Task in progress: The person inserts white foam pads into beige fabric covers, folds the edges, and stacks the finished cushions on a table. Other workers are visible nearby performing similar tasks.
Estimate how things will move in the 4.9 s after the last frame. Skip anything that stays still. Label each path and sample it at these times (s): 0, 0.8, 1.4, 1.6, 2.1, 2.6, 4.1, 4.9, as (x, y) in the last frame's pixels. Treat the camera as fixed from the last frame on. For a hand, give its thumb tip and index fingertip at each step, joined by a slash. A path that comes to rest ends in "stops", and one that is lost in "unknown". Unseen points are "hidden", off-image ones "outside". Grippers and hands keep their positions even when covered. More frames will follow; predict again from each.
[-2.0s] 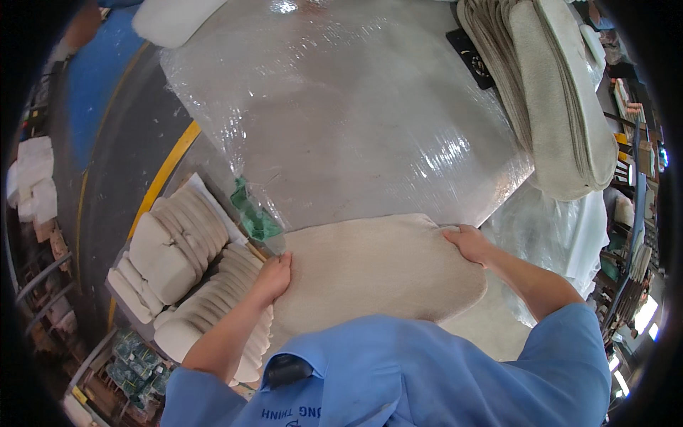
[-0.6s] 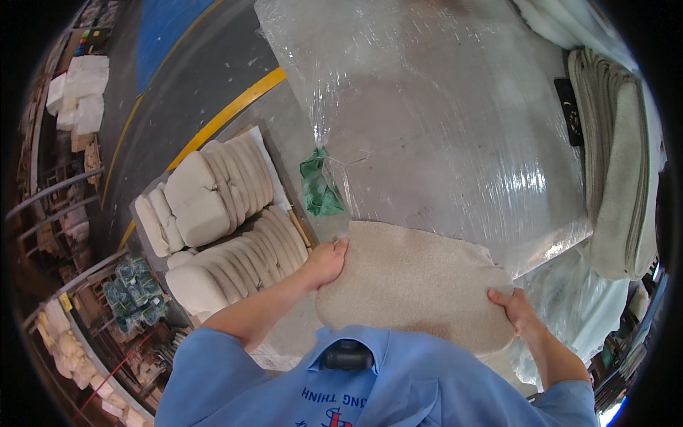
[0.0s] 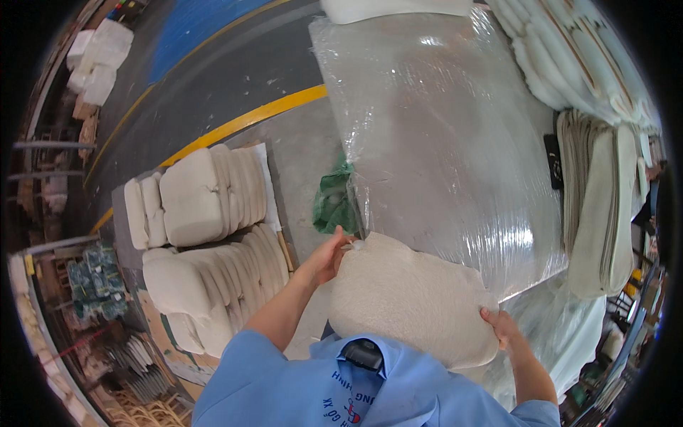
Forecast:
beige fabric-covered foam cushion: (412, 301) (415, 295) (429, 292) (458, 291) (487, 314) (478, 278) (437, 253) (447, 262)
left hand: (347, 232)/(359, 241) (367, 239)/(375, 245) (350, 243)/(379, 241) (390, 236)/(425, 230) (519, 292)/(530, 300) (524, 223)/(512, 215) (476, 154)/(474, 161) (486, 166)/(478, 167)
right hand: (481, 308)/(479, 309) (485, 305)/(481, 308) (491, 297)/(478, 300) (496, 297)/(478, 294) (495, 304)/(472, 289) (501, 316)/(494, 297) (509, 149)/(495, 147) (498, 171)/(495, 164)

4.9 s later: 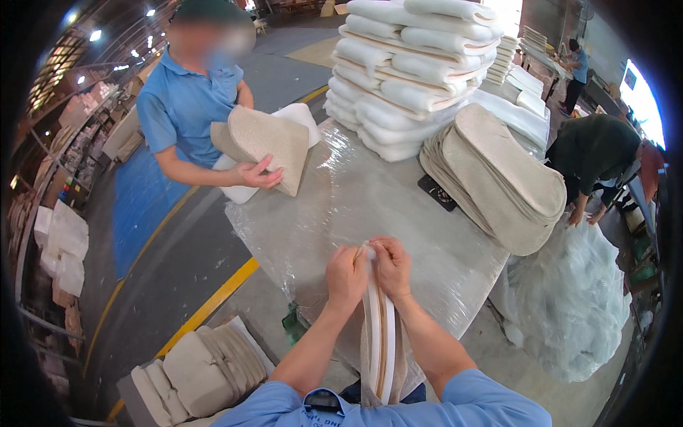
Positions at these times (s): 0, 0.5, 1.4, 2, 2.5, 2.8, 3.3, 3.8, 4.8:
beige fabric-covered foam cushion: (382, 326) (381, 326) (380, 303) (387, 307) (390, 311) (389, 305) (375, 306) (391, 302) (395, 310)
left hand: (363, 251)/(360, 255) (361, 249)/(358, 252) (367, 247)/(384, 265) (373, 237)/(389, 259) (358, 215)/(365, 208) (375, 208)/(374, 201) (355, 219)/(368, 218) (395, 265)/(388, 238) (398, 257)/(385, 224)
right hand: (377, 246)/(373, 244) (366, 250)/(359, 247) (392, 276)/(383, 284) (399, 279)/(388, 284) (401, 192)/(375, 184) (407, 209)/(390, 190) (396, 227)/(380, 204) (390, 246)/(383, 231) (403, 226)/(402, 221)

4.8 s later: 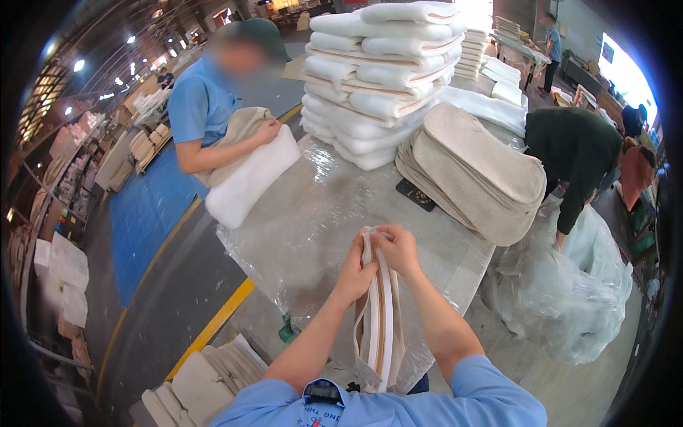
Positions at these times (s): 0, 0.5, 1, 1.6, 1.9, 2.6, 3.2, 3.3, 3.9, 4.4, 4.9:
beige fabric-covered foam cushion: (379, 313) (373, 331) (367, 321) (376, 306) (380, 306) (375, 305) (375, 305) (376, 305) (374, 297) (376, 293) (383, 290)
small white foam scrap: hidden (357, 235) (274, 328) hidden hidden hidden hidden hidden hidden hidden hidden
left hand: (376, 262)/(361, 233) (364, 277)/(363, 256) (275, 329)/(271, 323) (310, 337)/(310, 338) (289, 345)/(293, 340) (370, 234)/(366, 220) (358, 236)/(362, 240) (357, 239)/(359, 242) (366, 231)/(364, 230) (359, 231)/(362, 233) (373, 250)/(393, 259)
right hand: (377, 233)/(376, 228) (369, 258)/(365, 236) (361, 295)/(359, 276) (359, 301)/(359, 289) (354, 300)/(356, 288) (379, 219)/(382, 205) (370, 228)/(369, 225) (372, 231)/(371, 229) (368, 237)/(362, 220) (372, 238)/(369, 235) (381, 245)/(381, 248)

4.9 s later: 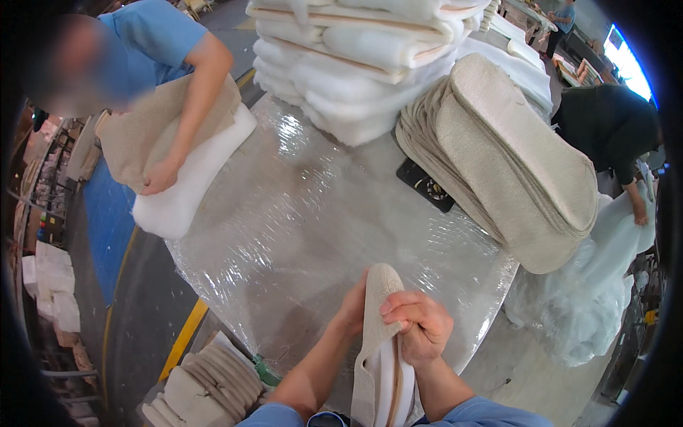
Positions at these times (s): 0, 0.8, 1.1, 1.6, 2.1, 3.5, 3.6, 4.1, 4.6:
beige fabric-covered foam cushion: (384, 352) (380, 364) (378, 375) (373, 352) (365, 359) (370, 369) (368, 370) (379, 372) (359, 363)
left hand: (368, 268)/(395, 279) (377, 277)/(395, 303) (365, 286)/(394, 301) (371, 287)/(389, 298) (351, 262)/(380, 280) (350, 263)/(379, 275) (339, 266)/(372, 254) (363, 294)/(356, 266) (353, 259)/(358, 245)
right hand: (389, 318)/(386, 318) (389, 367)/(383, 362) (384, 364)/(378, 358) (380, 349)/(374, 345) (371, 369)/(366, 365) (374, 327)/(371, 322) (372, 312)/(375, 287) (375, 282)/(373, 277) (394, 300)/(384, 281)

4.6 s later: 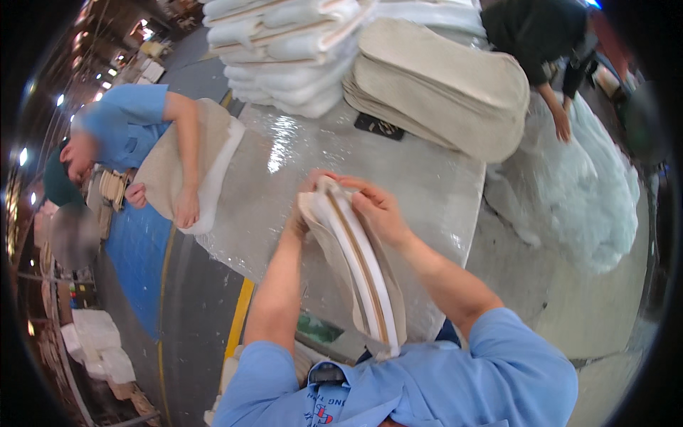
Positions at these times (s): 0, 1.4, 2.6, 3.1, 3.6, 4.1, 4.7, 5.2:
beige fabric-covered foam cushion: (355, 267) (410, 285) (430, 278) (430, 280) (425, 273) (407, 265) (402, 267) (398, 263)
left hand: (329, 187)/(331, 178) (378, 339)/(367, 315) (444, 222)/(447, 201) (447, 220)/(443, 202) (437, 223)/(427, 197) (414, 214)/(404, 189) (404, 212)/(393, 190) (392, 184)/(384, 168)
right hand: (358, 199)/(348, 189) (434, 179)/(426, 173) (457, 192)/(455, 187) (449, 196)/(449, 183) (439, 205)/(437, 197) (436, 155)/(421, 158) (404, 162)/(403, 168) (405, 152)/(394, 162)

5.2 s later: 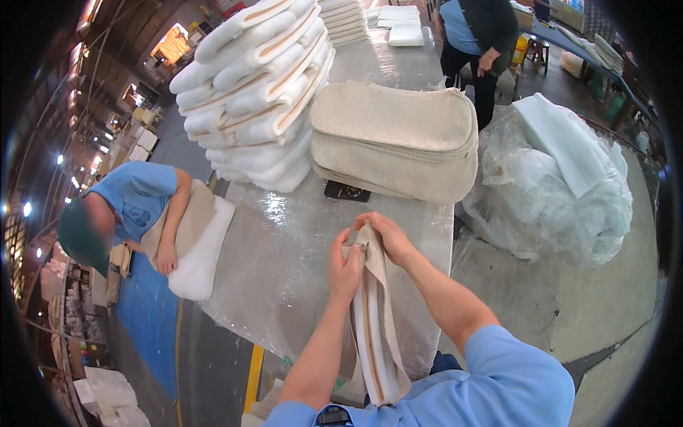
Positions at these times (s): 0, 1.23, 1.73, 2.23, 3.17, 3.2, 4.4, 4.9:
beige fabric-covered foam cushion: (376, 315) (385, 305) (347, 288) (347, 336) (396, 360) (394, 360) (331, 363) (326, 375)
left hand: (360, 246)/(353, 232) (363, 242)/(366, 240) (367, 293)/(326, 242) (369, 359)/(320, 331) (383, 421)/(375, 358) (379, 420)/(375, 357) (309, 422)/(283, 388) outside/(254, 403)
right hand: (369, 214)/(361, 224) (379, 206)/(366, 225) (330, 222)/(336, 222) (321, 297)/(323, 271) (397, 278)/(391, 286) (398, 280)/(392, 287) (367, 283)/(363, 295) (333, 306)/(325, 315)

